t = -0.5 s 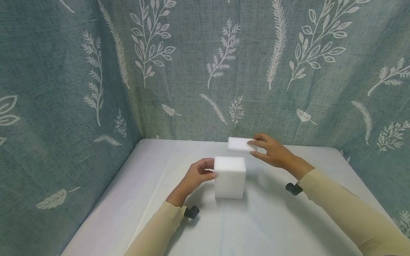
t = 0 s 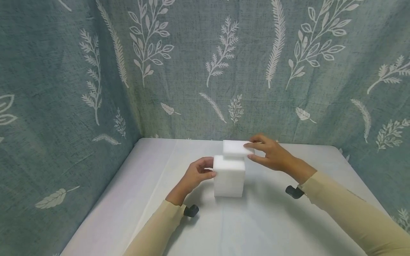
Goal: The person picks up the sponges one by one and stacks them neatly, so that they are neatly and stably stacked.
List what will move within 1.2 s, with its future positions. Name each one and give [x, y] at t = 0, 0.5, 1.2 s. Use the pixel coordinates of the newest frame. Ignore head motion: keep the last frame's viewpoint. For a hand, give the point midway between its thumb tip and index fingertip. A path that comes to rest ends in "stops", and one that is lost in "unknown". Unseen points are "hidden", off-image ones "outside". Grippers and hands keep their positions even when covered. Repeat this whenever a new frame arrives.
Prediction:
white rectangular sponge: [238, 149] [233, 155] [230, 160]
right hand: [241, 152] [237, 158] [233, 162]

